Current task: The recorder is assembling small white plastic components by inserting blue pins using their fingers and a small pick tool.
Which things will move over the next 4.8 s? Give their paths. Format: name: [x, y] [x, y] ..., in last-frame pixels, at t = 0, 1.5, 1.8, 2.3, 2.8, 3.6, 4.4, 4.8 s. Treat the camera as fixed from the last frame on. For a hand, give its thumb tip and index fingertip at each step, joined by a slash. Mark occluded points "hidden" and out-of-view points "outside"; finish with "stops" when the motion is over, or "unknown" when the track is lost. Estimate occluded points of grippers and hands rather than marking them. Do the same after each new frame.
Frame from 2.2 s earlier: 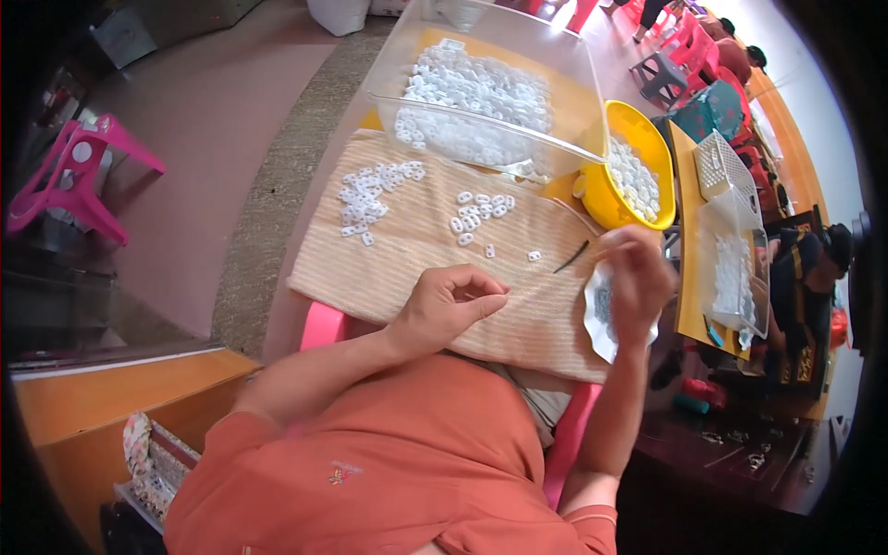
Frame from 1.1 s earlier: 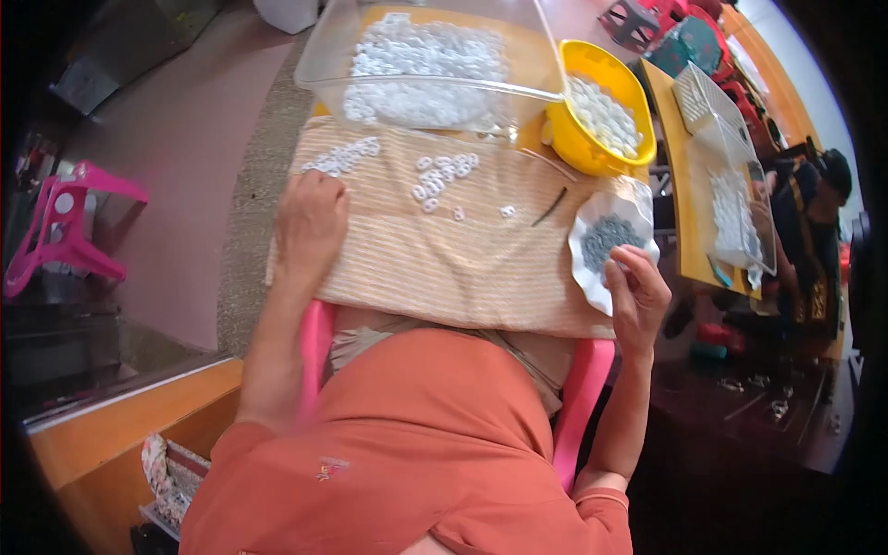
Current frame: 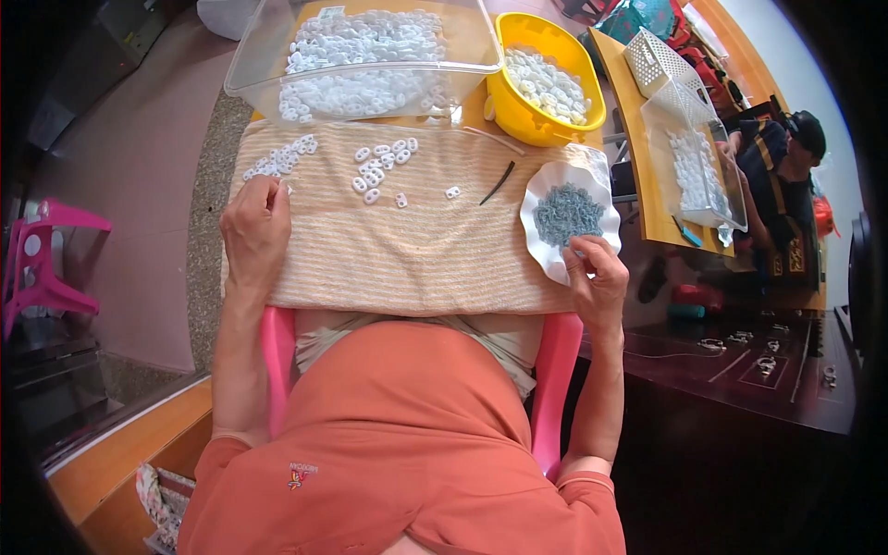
left hand: [283, 189]/[277, 190] [332, 209]/[323, 200] [343, 212]/[337, 204] [392, 244]/[397, 233] [401, 256]/[410, 246] stops
right hand: [571, 253]/[576, 242] [560, 237]/[562, 233] [571, 234]/[571, 230] [555, 238]/[551, 232] [425, 261]/[418, 252] [433, 257]/[424, 246] [427, 254]/[419, 248] [424, 257]/[416, 252]

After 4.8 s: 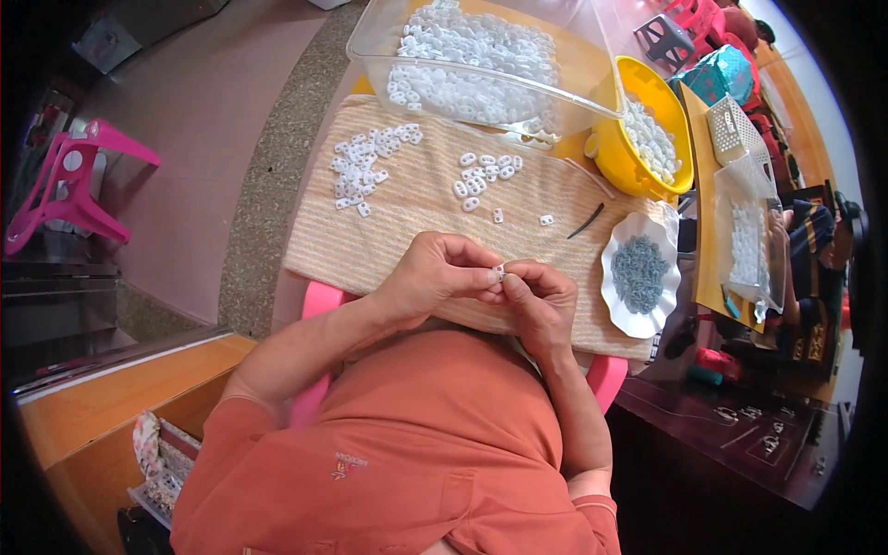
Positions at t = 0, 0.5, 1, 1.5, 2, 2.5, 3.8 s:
white oval plastic shell: [518, 162] [518, 162] [518, 162] [518, 162] hidden hidden [515, 263]
right hand: [510, 277]/[503, 270] [509, 281]/[503, 275] [511, 284]/[504, 275] [557, 229]/[559, 215] [530, 174]/[524, 157] [527, 185]/[528, 168] [512, 277]/[511, 249]

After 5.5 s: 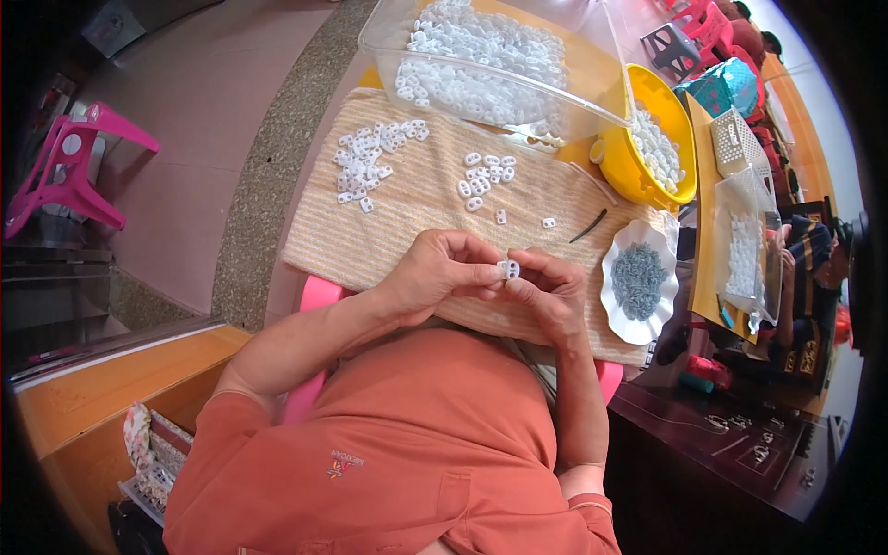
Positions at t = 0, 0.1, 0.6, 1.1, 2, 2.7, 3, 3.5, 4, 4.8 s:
left hand: [496, 269]/[501, 263] [497, 270]/[501, 263] [497, 274]/[495, 275] [500, 285]/[494, 284] [478, 246]/[471, 238] [396, 179]/[390, 164] [391, 180]/[382, 169] [389, 172]/[381, 173] [416, 182]/[420, 169] [436, 203]/[436, 195]
right hand: [510, 282]/[510, 251] [510, 283]/[510, 253] [507, 293]/[509, 258] [496, 301]/[496, 272] [652, 184]/[662, 170] [583, 239]/[589, 223] [591, 271]/[594, 257] [604, 291]/[607, 276] [629, 319]/[638, 305] [603, 322]/[619, 309]

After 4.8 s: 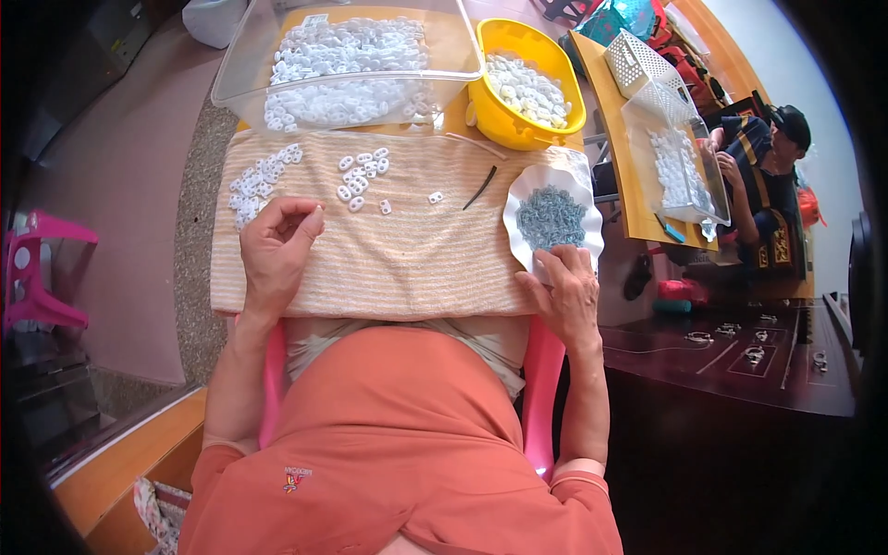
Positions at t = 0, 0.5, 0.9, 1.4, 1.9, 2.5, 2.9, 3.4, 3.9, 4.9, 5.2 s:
left hand: [318, 214]/[317, 207] [320, 214]/[317, 206] [330, 223]/[328, 217] [337, 223]/[336, 220] [350, 228]/[350, 222] [376, 254]/[383, 248] [376, 253]/[380, 247] [374, 250]/[385, 243] stops
right hand: [527, 275]/[541, 257] [524, 271]/[540, 253] [524, 273]/[537, 257] [516, 257]/[526, 248] [514, 259]/[517, 251] [397, 255]/[394, 248] [396, 259]/[392, 249] [402, 254]/[400, 250] stops

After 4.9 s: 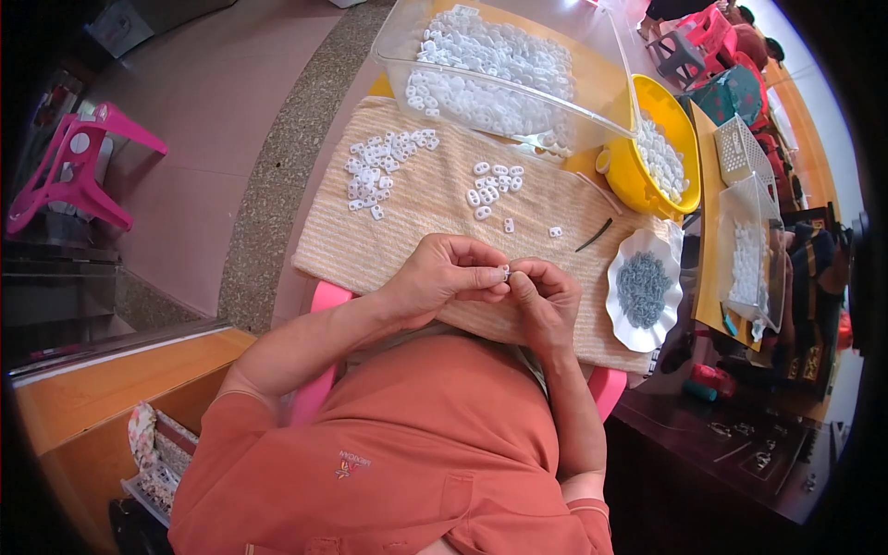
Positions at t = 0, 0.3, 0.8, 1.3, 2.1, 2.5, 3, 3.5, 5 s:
small white plastic insert: [504, 272] [503, 274] [503, 271] [502, 271] [500, 262] [499, 259] [498, 257] stops
white oval plastic shell: [516, 183] [516, 183] [516, 183] [516, 183] [516, 183] hidden hidden hidden [530, 246]
left hand: [497, 273]/[505, 263] [496, 273]/[504, 263] [496, 271]/[503, 263] [495, 269]/[501, 264] [492, 263]/[495, 259] [490, 260]/[493, 255] [490, 259]/[492, 253] stops
right hand: [513, 276]/[511, 271] [513, 274]/[507, 270] [510, 273]/[504, 271] [512, 276]/[513, 272] [538, 207]/[539, 207] [523, 190]/[528, 178] [532, 209]/[527, 198] [528, 210]/[530, 192] [531, 255]/[530, 235]

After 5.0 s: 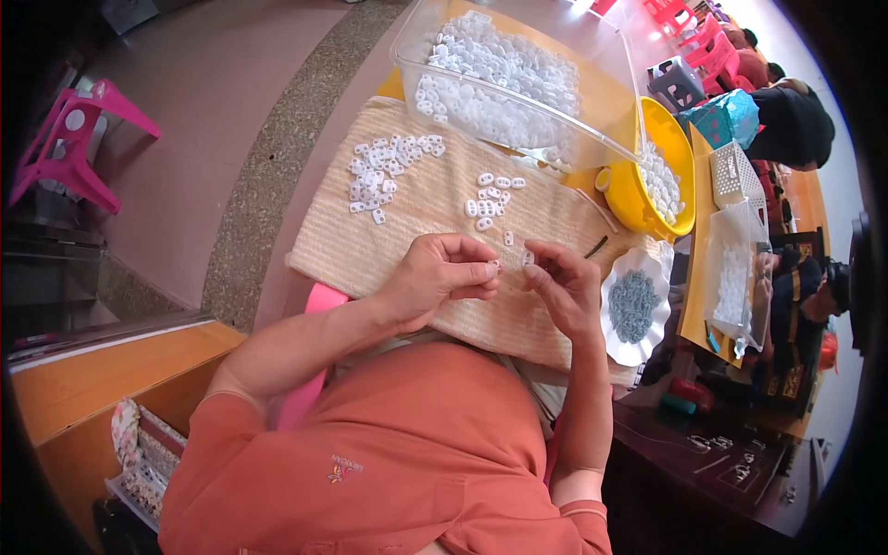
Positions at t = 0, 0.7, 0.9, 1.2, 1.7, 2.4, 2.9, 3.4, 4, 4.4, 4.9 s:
small white plastic insert: [495, 265] [496, 272] [496, 272] [497, 273] [496, 273] [501, 275] [506, 280] [504, 283] [512, 287] hidden hidden
white oval plastic shell: [527, 259] [515, 275] [515, 275] [516, 277] [512, 279] [510, 277] [512, 280] [509, 283] [516, 288] hidden hidden
left hand: [489, 268]/[495, 259] [491, 273]/[497, 266] [493, 274]/[497, 268] [494, 276]/[498, 271] [493, 277]/[498, 270] [495, 272]/[501, 270] [494, 272]/[497, 271] [494, 276]/[495, 278] [497, 282]/[498, 278] [490, 273]/[490, 267] [457, 227]/[455, 217]
right hand: [527, 268]/[527, 248] [513, 285]/[514, 258] [513, 286]/[514, 260] [513, 289]/[514, 261] [511, 290]/[511, 264] [508, 289]/[508, 261] [509, 291]/[508, 261] [502, 294]/[503, 264] [504, 292]/[509, 281] [676, 203]/[682, 197] [568, 242]/[570, 232]

